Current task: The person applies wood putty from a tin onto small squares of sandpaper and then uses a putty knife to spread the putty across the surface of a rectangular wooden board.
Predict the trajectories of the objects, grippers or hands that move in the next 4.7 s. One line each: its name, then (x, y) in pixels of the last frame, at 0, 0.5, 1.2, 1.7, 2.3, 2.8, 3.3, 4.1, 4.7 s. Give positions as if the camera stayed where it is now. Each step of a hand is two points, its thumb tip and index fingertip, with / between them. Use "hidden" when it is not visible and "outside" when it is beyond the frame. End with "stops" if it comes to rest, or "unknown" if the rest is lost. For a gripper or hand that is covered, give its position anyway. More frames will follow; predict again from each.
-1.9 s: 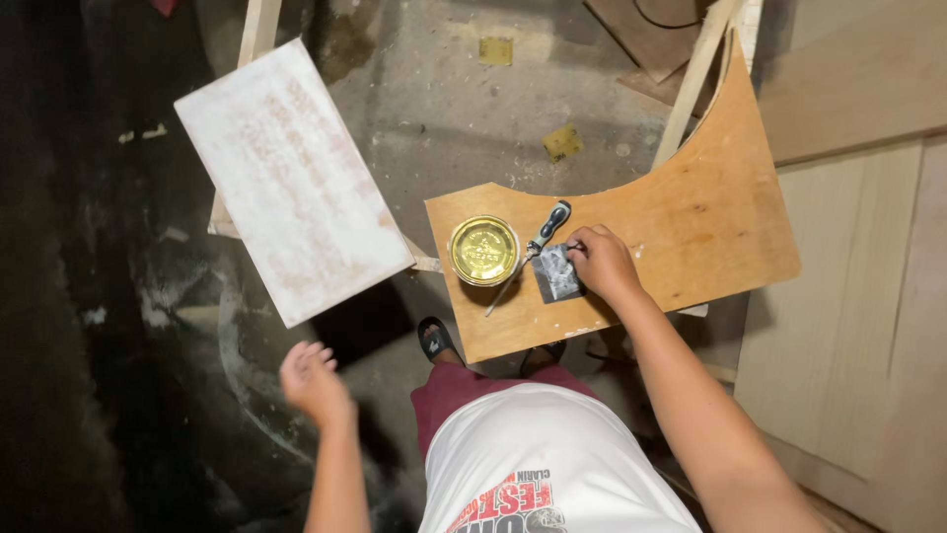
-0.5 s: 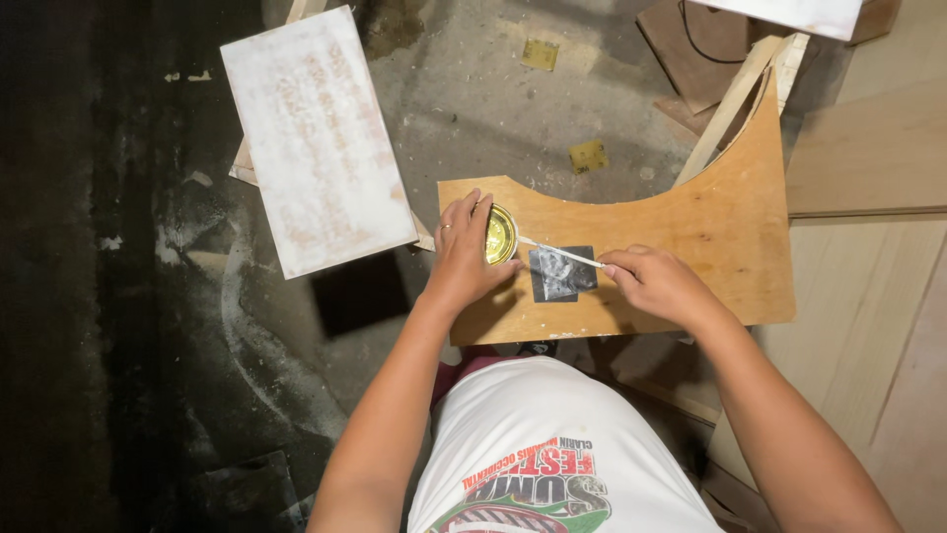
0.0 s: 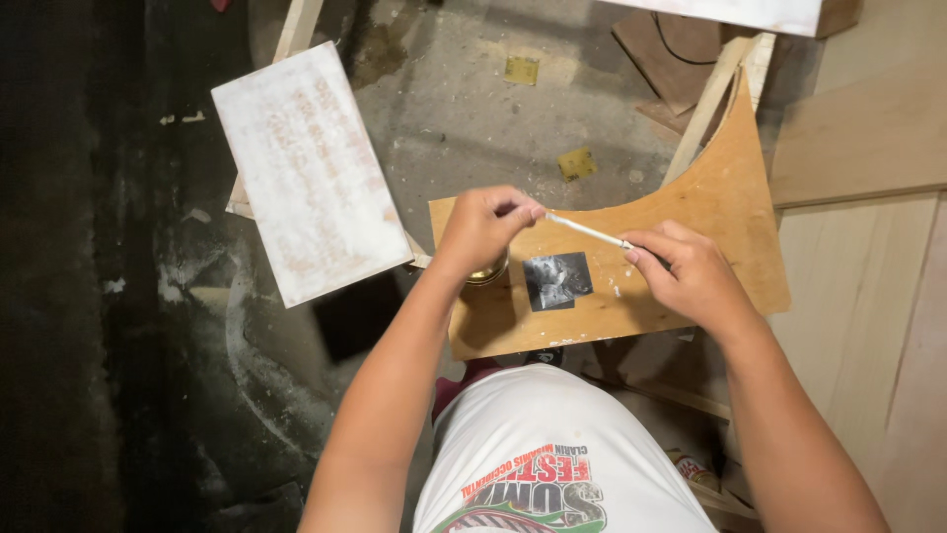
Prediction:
screwdriver with green and black handle: (624, 244) (622, 205) (624, 226) (548, 259) (547, 310) (627, 325) (624, 336) stops
putty-stained square metal scraper: (559, 277) (559, 277) (559, 277) (559, 277) (558, 280) (694, 295) (648, 307) (655, 297) (657, 298)
left hand: (537, 210)/(540, 208) (566, 112)/(564, 128) (619, 215)/(613, 217) (551, 254)/(566, 265) (555, 312)/(556, 327) (637, 332)/(628, 344) (634, 345)/(628, 365) (627, 343)/(622, 364) (625, 340)/(620, 359)
right hand: (635, 255)/(619, 244) (630, 225)/(625, 209) (621, 247)/(634, 223) (549, 285)/(552, 266) (569, 290)/(580, 259) (700, 309)/(701, 297) (647, 319)/(655, 293) (662, 305)/(661, 293) (667, 309)/(668, 292)

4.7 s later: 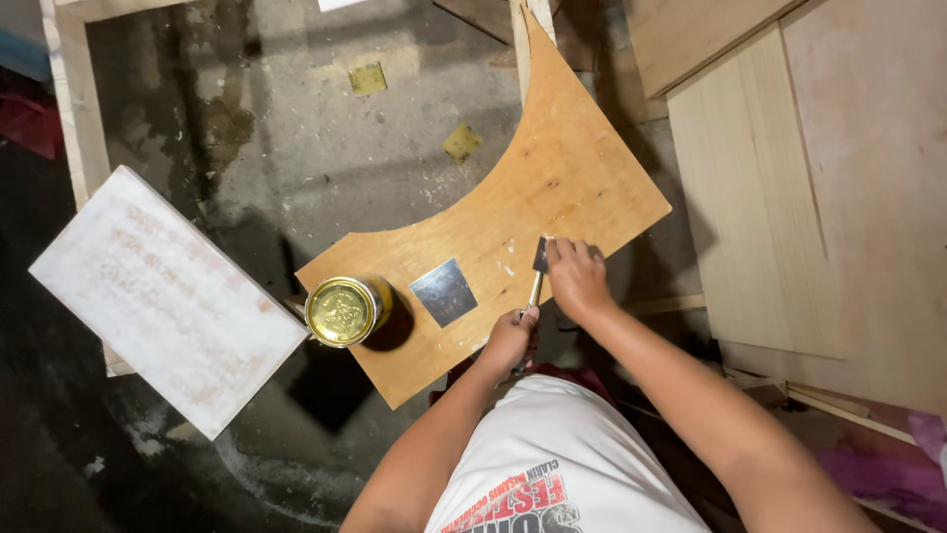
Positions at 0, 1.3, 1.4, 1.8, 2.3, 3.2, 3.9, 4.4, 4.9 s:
screwdriver with green and black handle: (531, 303) (527, 300) (528, 300) (527, 303) (526, 303) (525, 301) (473, 298) (488, 304) (511, 300)
putty-stained square metal scraper: (546, 256) (556, 254) (535, 280) (536, 263) (541, 252) (540, 256) (517, 253) (543, 230) (707, 184)
left hand: (536, 308)/(540, 329) (517, 301)/(539, 314) (517, 302)/(536, 310) (519, 295)/(540, 311) (517, 298)/(539, 312) (514, 296)/(536, 313) (464, 293)/(486, 306) (482, 299)/(500, 312) (508, 297)/(522, 310)
right hand: (556, 263)/(551, 246) (567, 269)/(557, 250) (545, 296)/(534, 270) (545, 275)/(537, 258) (550, 262)/(542, 250) (550, 263)/(546, 259) (514, 270)/(522, 260) (547, 245)/(559, 240) (702, 190)/(713, 190)

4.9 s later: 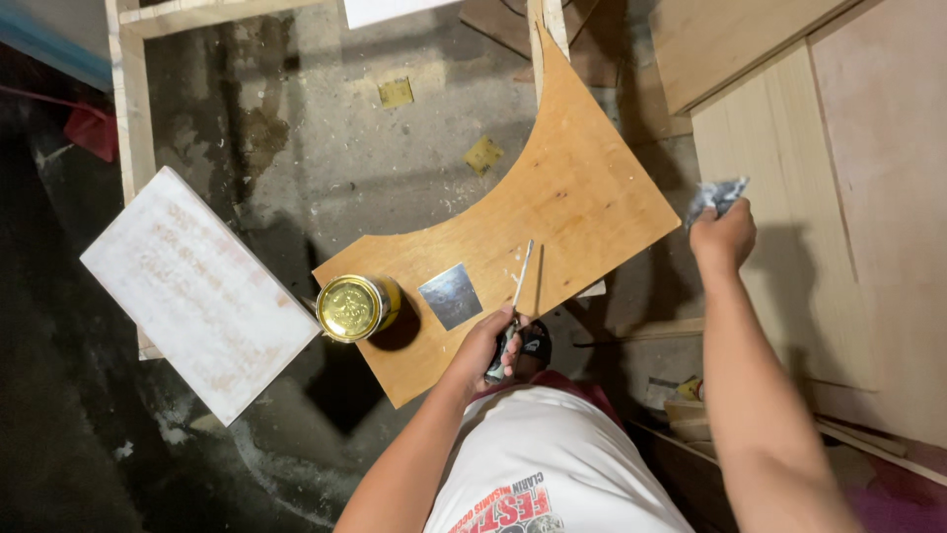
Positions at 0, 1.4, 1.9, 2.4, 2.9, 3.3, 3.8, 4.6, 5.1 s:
screwdriver with green and black handle: (513, 308) (532, 311) (533, 314) (531, 312) (532, 313) (527, 312) (526, 315) stops
putty-stained square metal scraper: (718, 201) (539, 274) (540, 262) (547, 255) (568, 253) (536, 273) (540, 257) (540, 263) (555, 240)
left hand: (510, 305)/(524, 319) (546, 316)/(547, 325) (543, 321)/(541, 326) (542, 320)/(543, 327) (532, 311)/(540, 326) (516, 306)/(539, 319) (515, 310)/(538, 321) stops
right hand: (714, 208)/(725, 208) (558, 286)/(542, 269) (558, 269)/(542, 259) (561, 270)/(550, 247) (582, 273)/(565, 246) (554, 289)/(538, 267) (553, 271)/(543, 249) (554, 278)/(544, 257) (568, 253)/(557, 240)

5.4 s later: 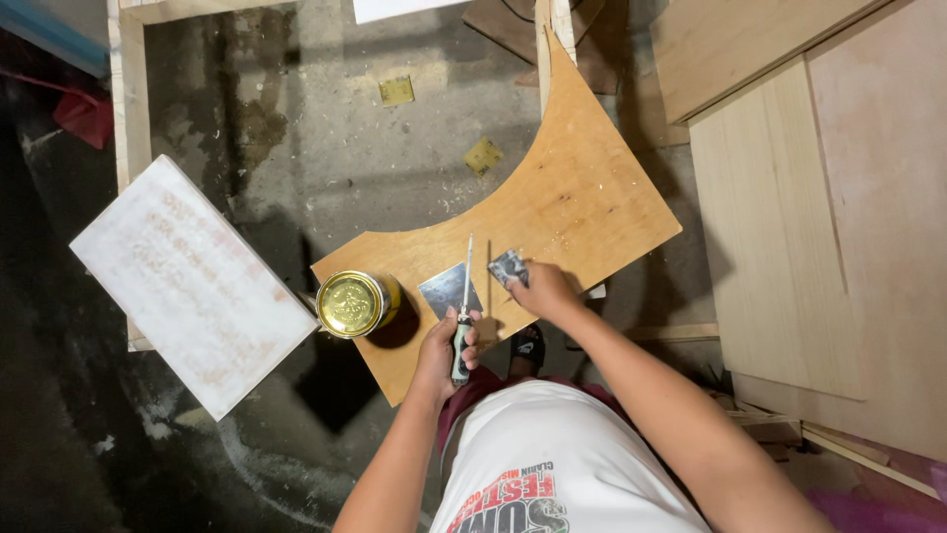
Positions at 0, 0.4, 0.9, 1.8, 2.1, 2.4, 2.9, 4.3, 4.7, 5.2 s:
screwdriver with green and black handle: (465, 311) (479, 314) (509, 320) (473, 321) (476, 314) (481, 324) (439, 336) (446, 293) (453, 315) (595, 187)
putty-stained square metal scraper: (509, 269) (658, 185) (583, 170) (585, 222) (543, 240) (531, 243) (542, 238) stops
left hand: (455, 307)/(478, 315) (468, 309)/(489, 318) (502, 316)/(522, 326) (467, 321)/(485, 325) (483, 322)/(488, 323) (493, 331)/(491, 320) (446, 339)/(457, 329) (385, 313)/(351, 261) (381, 308)/(349, 264) (366, 312)/(321, 263)
right hand: (517, 280)/(527, 281) (646, 204)/(651, 208) (580, 193)/(584, 190) (598, 225)/(605, 229) (558, 235)/(563, 226) (522, 241)/(525, 223) (416, 312)/(405, 321) (419, 294)/(413, 300) (420, 302)/(408, 308) (571, 177)/(571, 168)

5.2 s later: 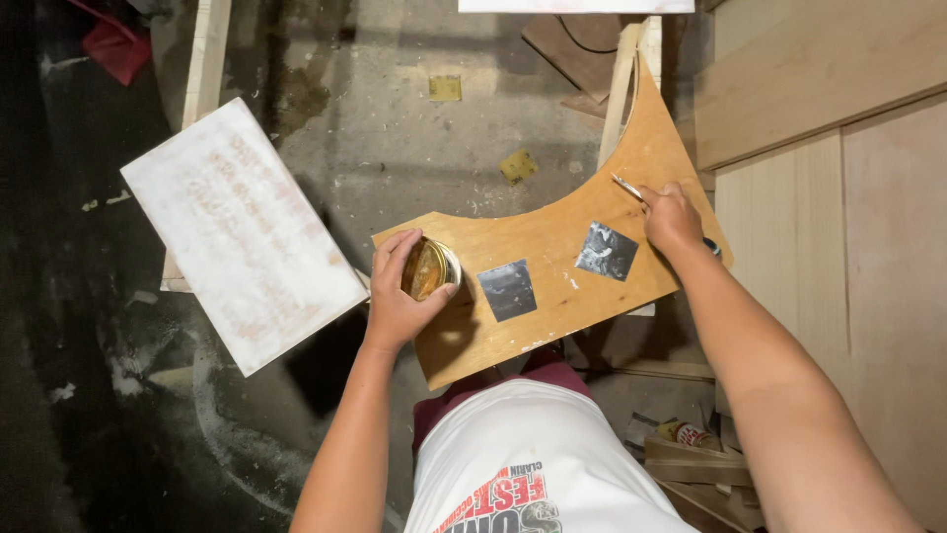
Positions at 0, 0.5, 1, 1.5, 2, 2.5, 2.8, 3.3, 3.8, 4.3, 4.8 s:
screwdriver with green and black handle: (661, 213) (621, 230) (558, 306) (560, 322) (700, 270) (631, 252) (641, 252) (638, 248) (638, 252) (592, 234) (550, 285)
putty-stained square metal scraper: (607, 252) (607, 252) (607, 252) (607, 252) (607, 252) (605, 249) (603, 251) (599, 258) (591, 281) (527, 251) (485, 293)
plain square metal scraper: (507, 290) (507, 290) (507, 290) (507, 290) (507, 290) (507, 290) (507, 290) (507, 290) (507, 290) (507, 291) (514, 314)
round gold tin lid with white underside: (423, 269) (377, 345) (456, 335) stops
left hand: (452, 288)/(419, 232) (341, 334)/(369, 323) (448, 332)/(427, 321) (525, 294)/(527, 294) (590, 281)/(575, 301) (611, 277)/(578, 237) (614, 280)/(582, 246) (613, 293)/(569, 253) (580, 260)/(561, 252) (503, 313)/(506, 306) (481, 311)/(493, 303)
right hand: (640, 200)/(640, 191) (617, 228)/(607, 215) (546, 289)/(533, 279) (553, 323)/(537, 317) (689, 264)/(679, 268) (611, 258)/(623, 241) (620, 256)/(624, 248) (612, 260)/(620, 252) (603, 274)/(593, 263) (550, 243)/(548, 237) (508, 289)/(513, 292)

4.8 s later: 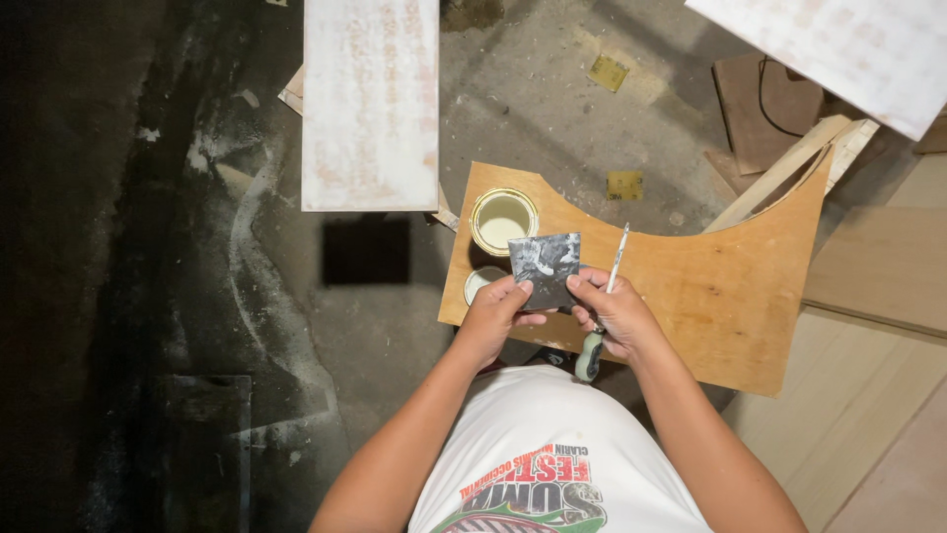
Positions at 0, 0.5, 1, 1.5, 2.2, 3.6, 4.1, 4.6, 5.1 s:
screwdriver with green and black handle: (605, 301) (588, 342) (565, 294) (534, 212) (541, 225) (601, 253) (593, 274) (599, 259) (594, 271)
putty-stained square metal scraper: (545, 271) (452, 245) (404, 249) (439, 238) (459, 229) (488, 232) (485, 248) stops
plain square metal scraper: (553, 305) (554, 283) stops
left hand: (531, 282)/(545, 283) (462, 260)/(455, 253) (397, 249)/(395, 250) (428, 241)/(443, 241) (438, 230)/(452, 231) (478, 228)/(485, 217) (471, 240)/(476, 233) stops
right hand: (566, 280)/(567, 286) (568, 320)/(549, 326) (558, 321)/(561, 294) (549, 211)/(549, 213) (556, 233)/(553, 224) (619, 269)/(609, 245) (613, 276)/(593, 270) (616, 282)/(610, 252) (616, 285)/(604, 263)

